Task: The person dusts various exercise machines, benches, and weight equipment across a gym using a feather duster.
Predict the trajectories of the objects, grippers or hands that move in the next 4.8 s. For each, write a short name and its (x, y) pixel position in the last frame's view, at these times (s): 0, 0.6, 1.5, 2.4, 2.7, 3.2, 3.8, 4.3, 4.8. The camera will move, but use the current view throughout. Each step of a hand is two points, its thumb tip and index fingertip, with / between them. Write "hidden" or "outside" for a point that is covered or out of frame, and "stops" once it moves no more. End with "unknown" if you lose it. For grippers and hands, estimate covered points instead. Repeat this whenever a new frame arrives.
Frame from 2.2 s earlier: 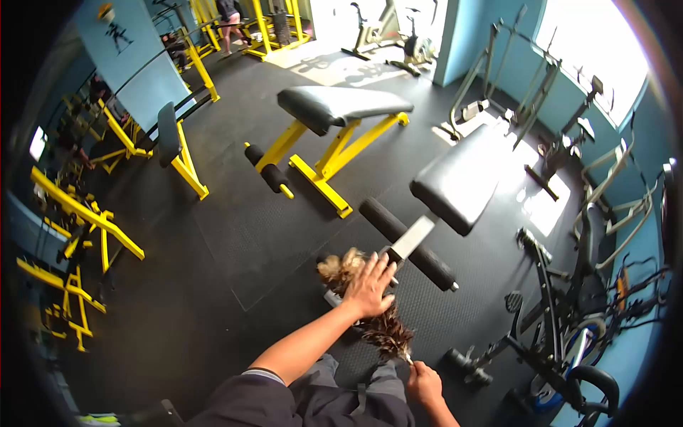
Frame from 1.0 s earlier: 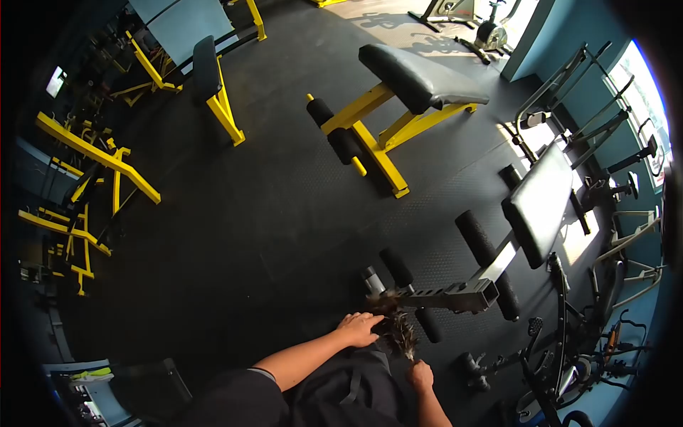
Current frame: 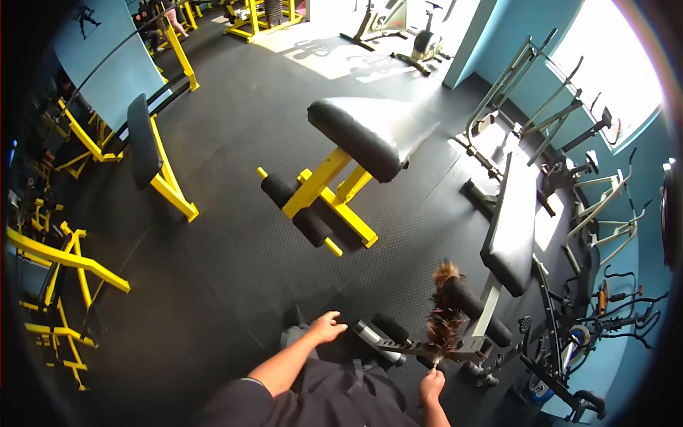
brown feather duster: (445, 318) (495, 277) (324, 198) (330, 143) (307, 181) (298, 167) (289, 154) (279, 162) (283, 130)
left hand: (345, 327)/(335, 313) (306, 254)/(300, 245) (294, 208)/(289, 204) (281, 181)/(279, 187) (273, 184)/(271, 191) (276, 178)/(273, 183) (277, 193)/(274, 194) (251, 210)/(247, 211) (213, 180)/(213, 181)
right hand: (432, 370)/(427, 376) (504, 315)/(508, 319) (337, 224)/(341, 230) (345, 169)/(351, 175) (340, 202)/(344, 205) (326, 185)/(331, 191) (301, 178)/(304, 176) (277, 186)/(273, 183) (267, 155)/(265, 153)

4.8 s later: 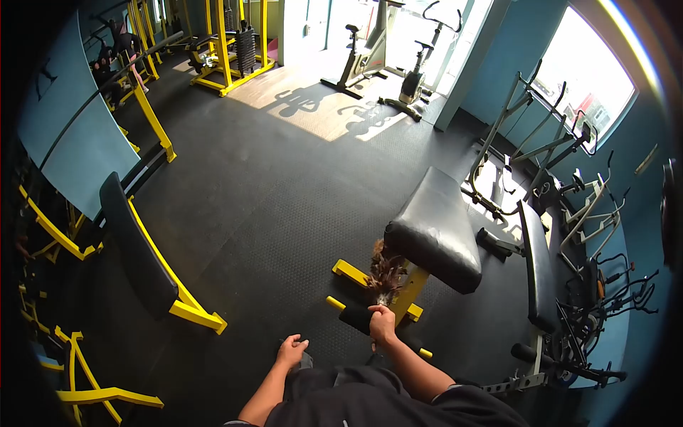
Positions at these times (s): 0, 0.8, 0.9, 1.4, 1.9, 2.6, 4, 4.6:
brown feather duster: (385, 278) (358, 233) (358, 228) (356, 244) (351, 225) (346, 258) (390, 217) (403, 202)
left hand: (306, 343)/(297, 337) (216, 254)/(215, 252) (210, 237)/(207, 235) (291, 159)/(291, 156) (367, 146)/(372, 148) (384, 243)/(386, 251) stops
right hand: (378, 311)/(370, 306) (335, 255)/(332, 253) (335, 247)/(332, 245) (331, 251)/(327, 251) (326, 220)/(322, 228) (346, 225)/(344, 233) (382, 201)/(383, 202) (392, 178)/(395, 181)

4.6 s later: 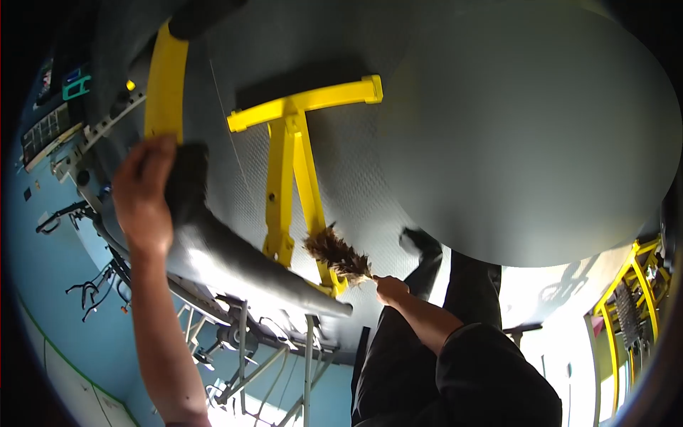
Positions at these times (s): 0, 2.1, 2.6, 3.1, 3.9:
brown feather duster: (341, 257) hidden (652, 195) hidden hidden

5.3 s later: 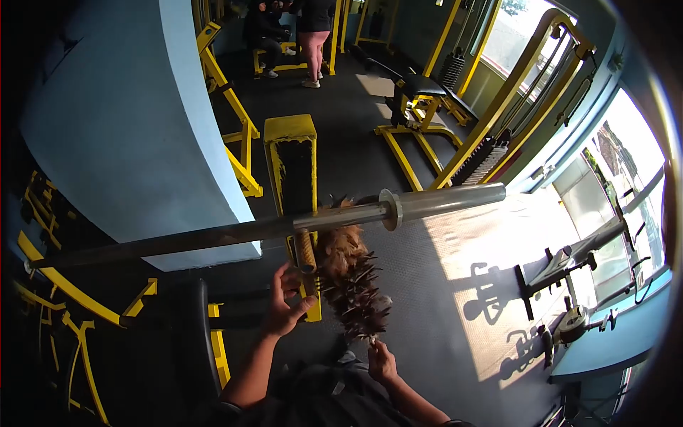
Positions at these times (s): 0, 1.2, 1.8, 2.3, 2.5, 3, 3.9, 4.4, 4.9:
brown feather duster: (354, 286) (363, 328) (364, 310) (345, 296) (345, 303) (348, 323) (311, 319) (291, 279) (272, 320)
left hand: (314, 303)/(290, 266) (310, 294)/(297, 281) (312, 291)/(290, 272) (314, 282)/(281, 267) (306, 285)/(277, 271) (309, 280)/(283, 261) (297, 412)/(270, 409) (283, 420)/(265, 417) (234, 403)/(220, 403)
right hand: (373, 351)/(375, 344) (419, 364)/(421, 364) (400, 348)/(399, 349) (371, 321)/(370, 322) (362, 314)/(362, 316) (376, 323)/(376, 324) (354, 351)/(358, 350) (308, 344)/(308, 349) (283, 372)/(283, 368)

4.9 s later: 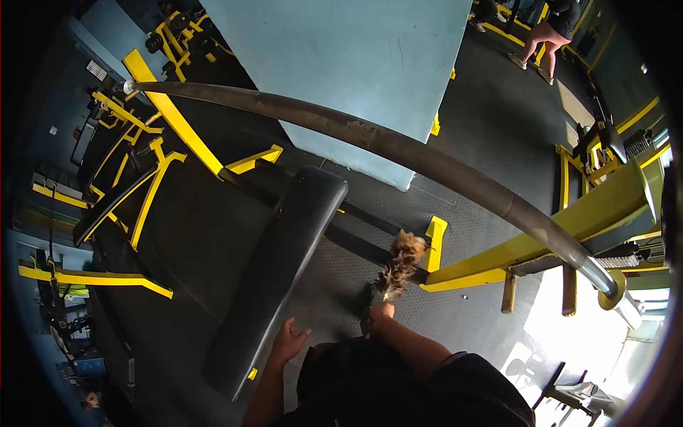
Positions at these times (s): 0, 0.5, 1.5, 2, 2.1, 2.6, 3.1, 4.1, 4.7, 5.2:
brown feather duster: (398, 270) (417, 278) (385, 287) (325, 255) (324, 256) (337, 240) (398, 268) (400, 226) (387, 190) (287, 176)
left hand: (309, 334)/(291, 321) (292, 320)/(280, 306) (250, 289)/(246, 278) (244, 303)/(240, 295) (248, 305)/(244, 295) (243, 298)/(240, 290) (256, 312)/(250, 306) (311, 296)/(306, 295) (292, 275)/(286, 273) (257, 220)/(246, 221)
right hand: (371, 323)/(374, 320) (369, 311)/(372, 311) (402, 303)/(406, 304) (357, 288)/(361, 282) (354, 290)/(355, 286) (353, 287)/(358, 283) (402, 306)/(411, 300) (423, 200)/(424, 200) (413, 201)/(418, 209) (290, 147)/(293, 147)

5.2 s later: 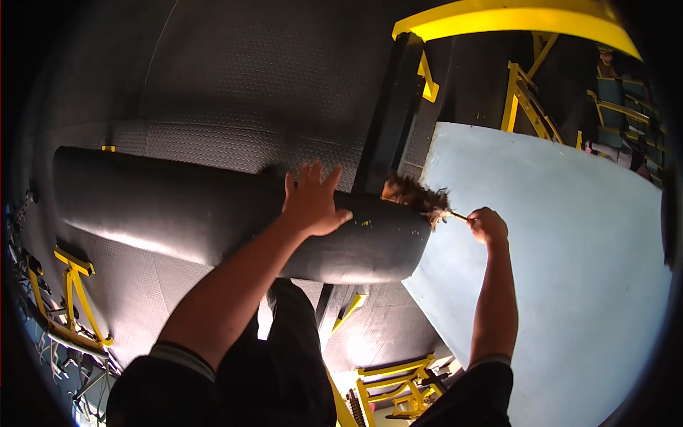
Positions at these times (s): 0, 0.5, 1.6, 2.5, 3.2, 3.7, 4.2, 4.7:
brown feather duster: (422, 200) (416, 165) (420, 108) (378, 117) (373, 188) (261, 354) (241, 377) (117, 334)
left hand: (346, 211)/(335, 164) (348, 226)/(324, 174) unknown
right hand: (471, 222)/(470, 224) (466, 183)/(464, 184) (423, 157)/(419, 164) (397, 235)/(400, 225) (383, 345)/(388, 332) (294, 422)/(300, 417) (229, 413)/(239, 408) (152, 388)/(163, 393)

